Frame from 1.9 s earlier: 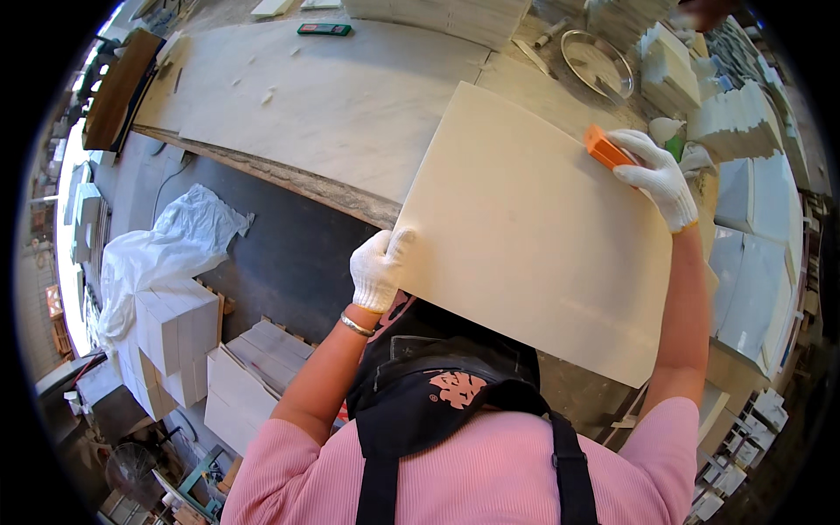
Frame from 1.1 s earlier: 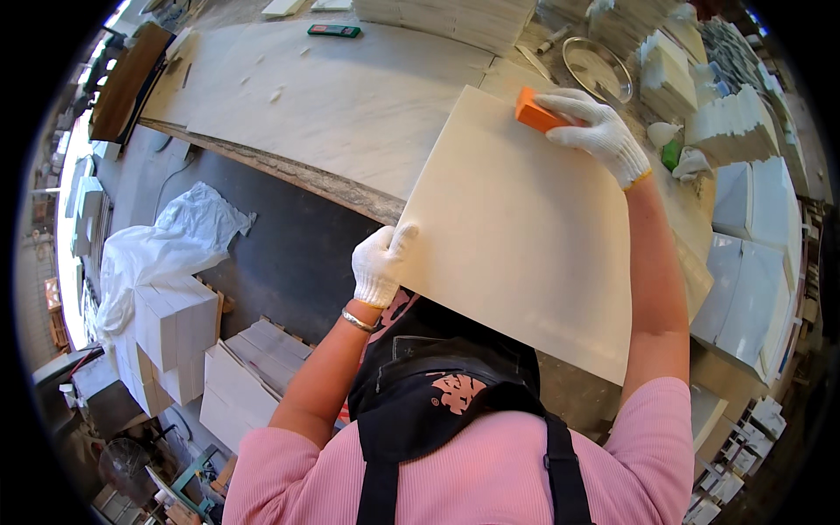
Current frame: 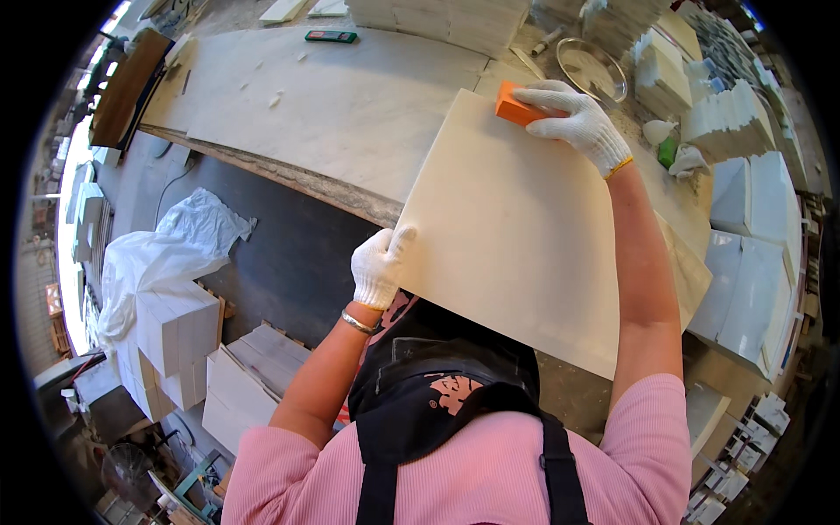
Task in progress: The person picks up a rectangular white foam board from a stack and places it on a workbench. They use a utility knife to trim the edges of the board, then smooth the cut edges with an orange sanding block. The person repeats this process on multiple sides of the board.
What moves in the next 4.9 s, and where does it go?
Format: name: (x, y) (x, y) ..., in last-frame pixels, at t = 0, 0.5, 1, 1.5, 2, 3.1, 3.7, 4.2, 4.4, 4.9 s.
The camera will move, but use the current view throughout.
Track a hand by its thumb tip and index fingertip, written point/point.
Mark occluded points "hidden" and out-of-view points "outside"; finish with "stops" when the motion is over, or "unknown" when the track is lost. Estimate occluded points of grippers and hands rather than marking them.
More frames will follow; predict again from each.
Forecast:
orange sanding block: (521, 108) (543, 116) (595, 145) (618, 164) (591, 145) (537, 109) (529, 105) (522, 106) (543, 115) (479, 86)
right hand: (542, 133)/(529, 100) (562, 141)/(547, 108) (606, 168)/(595, 133) (628, 186)/(619, 150) (604, 170)/(594, 135) (557, 122)/(538, 99) (552, 124)/(532, 96) (538, 123)/(524, 92) (561, 138)/(545, 104) (498, 105)/(484, 75)

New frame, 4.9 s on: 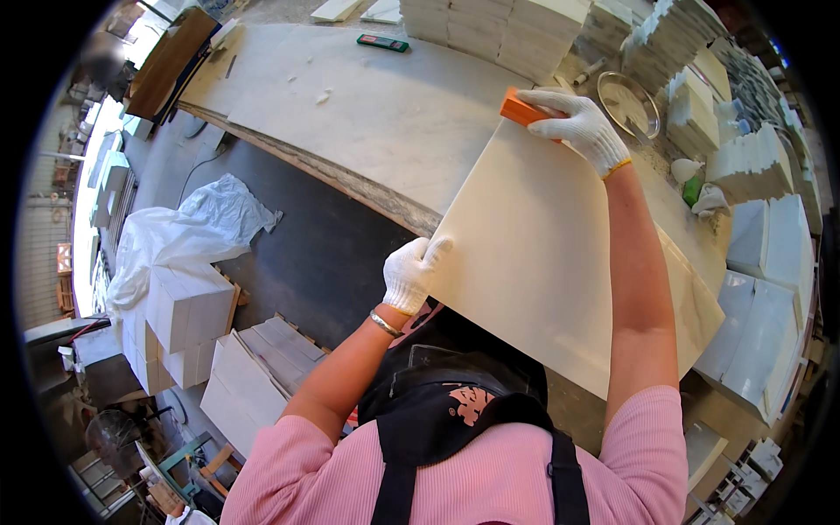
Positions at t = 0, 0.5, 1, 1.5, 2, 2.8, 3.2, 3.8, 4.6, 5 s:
white rectangular board: (571, 256) (573, 258) (572, 259) (574, 257) (575, 259) (577, 262) (576, 263) (568, 265) stops
orange sanding block: (526, 112) (638, 188) (633, 189) (551, 130) (613, 170) (660, 193) stops
right hand: (542, 132)/(530, 101) (641, 204)/(634, 171) (645, 217)/(638, 181) (568, 158)/(556, 123) (620, 193)/(613, 157) (660, 196)/(670, 174) (471, 130)/(493, 90) (681, 298)/(700, 289) (552, 184)/(570, 162) (680, 314)/(696, 306)

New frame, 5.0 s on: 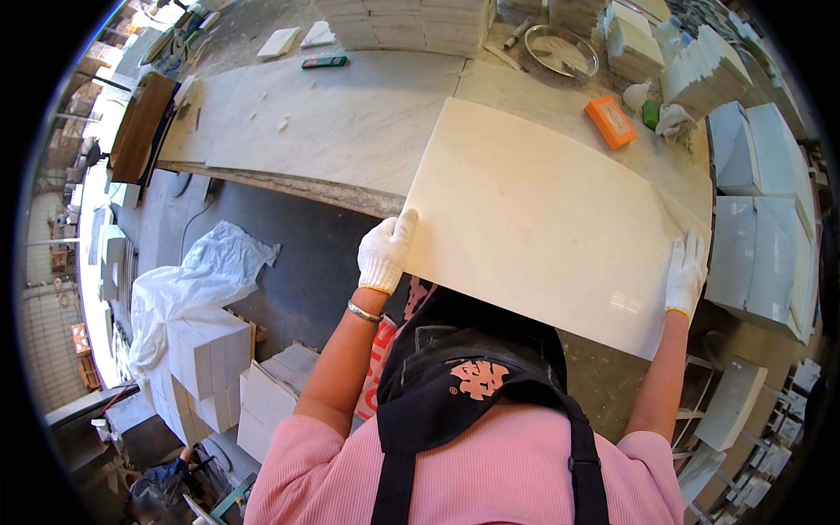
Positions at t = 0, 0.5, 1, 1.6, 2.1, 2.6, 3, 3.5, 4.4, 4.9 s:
white rectangular board: (551, 220) (558, 223) (560, 230) (563, 236) (547, 249) (571, 223) (556, 232) (555, 235) (542, 207) (546, 225)
left hand: (412, 213)/(404, 240) (402, 201)/(384, 194) (367, 263)/(382, 258) (365, 240)/(413, 231) (350, 244)/(395, 229) (398, 239)/(418, 234) (364, 211)/(379, 203) (370, 239)/(386, 232) (359, 269)/(368, 261) (371, 213)/(370, 194)
right hand: (678, 243)/(693, 232) (678, 281)/(696, 273) (481, 150)/(498, 118) (514, 298)/(524, 258) (692, 362)/(704, 352) (683, 330)/(674, 323) (655, 341)/(647, 333) (612, 292)/(631, 266) (608, 228)/(616, 209) (603, 227)/(609, 205)

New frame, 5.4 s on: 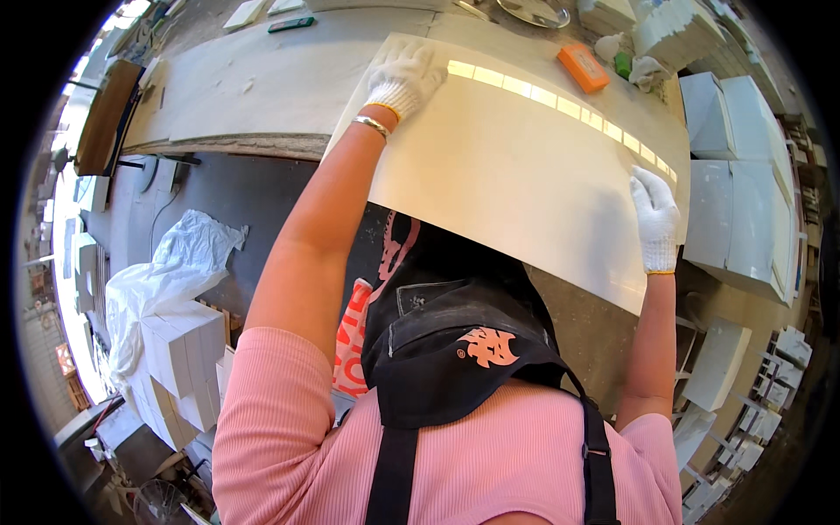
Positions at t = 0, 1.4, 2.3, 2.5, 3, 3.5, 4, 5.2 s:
thin metal knife blade: hidden (549, 23) (560, 30) (560, 30) (568, 28) (608, 104) (618, 171) (606, 169)
right hand: (631, 181)/(632, 169) (550, 25)/(552, 20) (566, 33)/(564, 29) (565, 32)/(563, 28) (576, 33)/(571, 28) (623, 120)/(618, 112) (629, 187)/(626, 177) (618, 184)/(614, 174)

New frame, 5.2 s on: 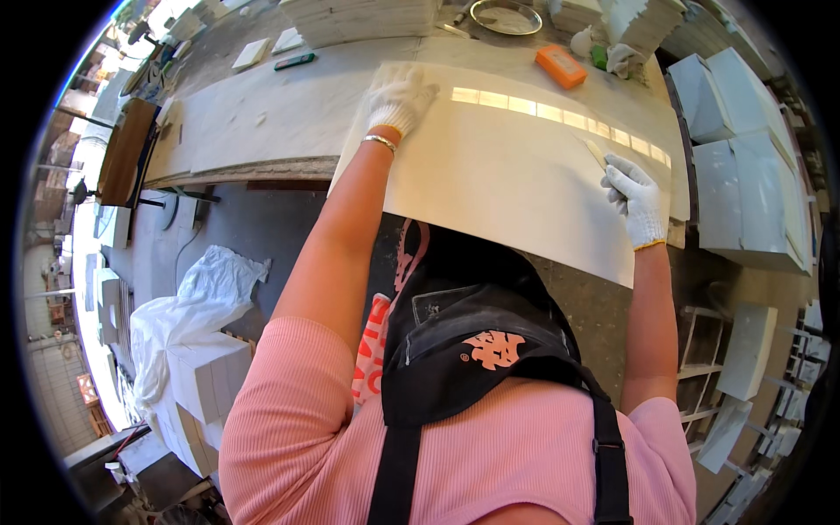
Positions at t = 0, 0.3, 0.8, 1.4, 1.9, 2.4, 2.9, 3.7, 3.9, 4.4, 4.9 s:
thin metal knife blade: (597, 156) (587, 148) (618, 154) (622, 166) (645, 201) (653, 211) (660, 211) (648, 192) (645, 192) (650, 193) (640, 191)
left hand: (436, 86)/(417, 66) (452, 119)/(433, 91) (421, 208)/(402, 170) (398, 211)/(370, 184) (554, 212)/(555, 172) (577, 221)/(584, 181) (620, 217)/(632, 184) (596, 275)/(605, 239) stops
right hand: (610, 168)/(606, 160) (603, 162)/(598, 153) (630, 170)/(625, 161) (632, 180)/(628, 172) (653, 217)/(649, 207) (663, 227)/(659, 218) (670, 225)/(666, 218) (659, 204)/(655, 198) (655, 204)/(652, 196) (654, 212)/(658, 195) (647, 208)/(647, 194)

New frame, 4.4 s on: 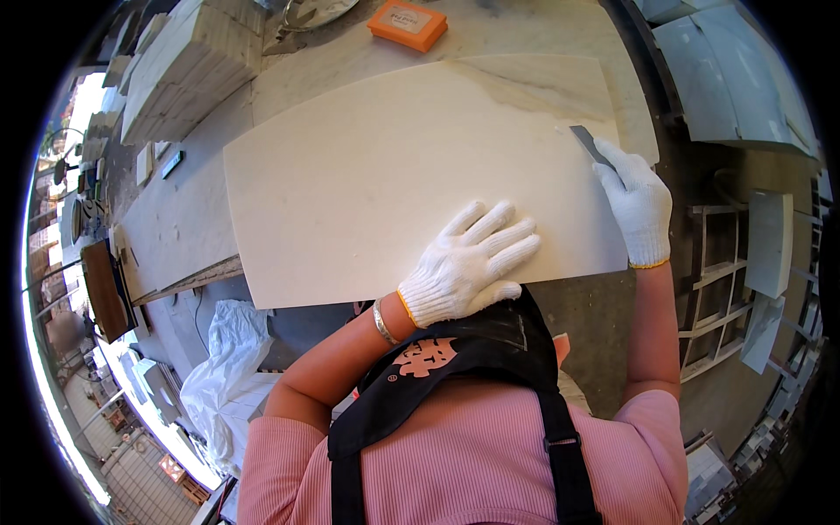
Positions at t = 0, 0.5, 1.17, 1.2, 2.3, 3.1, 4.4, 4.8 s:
thin metal knife blade: (589, 144) (574, 147) (574, 146) (574, 146) (607, 154) (611, 162) (539, 215) (368, 194)
left hand: (520, 293)/(531, 238) (520, 292)/(533, 236) (521, 292)/(534, 236) (521, 292)/(535, 236) (463, 236)/(464, 188) (303, 56)/(295, 56) (404, 92)/(393, 61) (413, 190)/(438, 183)
right hand: (602, 169)/(602, 145) (589, 168)/(585, 147) (589, 171)/(585, 151) (589, 171)/(585, 150) (613, 182)/(616, 154) (619, 186)/(620, 161) (547, 235)/(543, 212) (415, 216)/(415, 163)

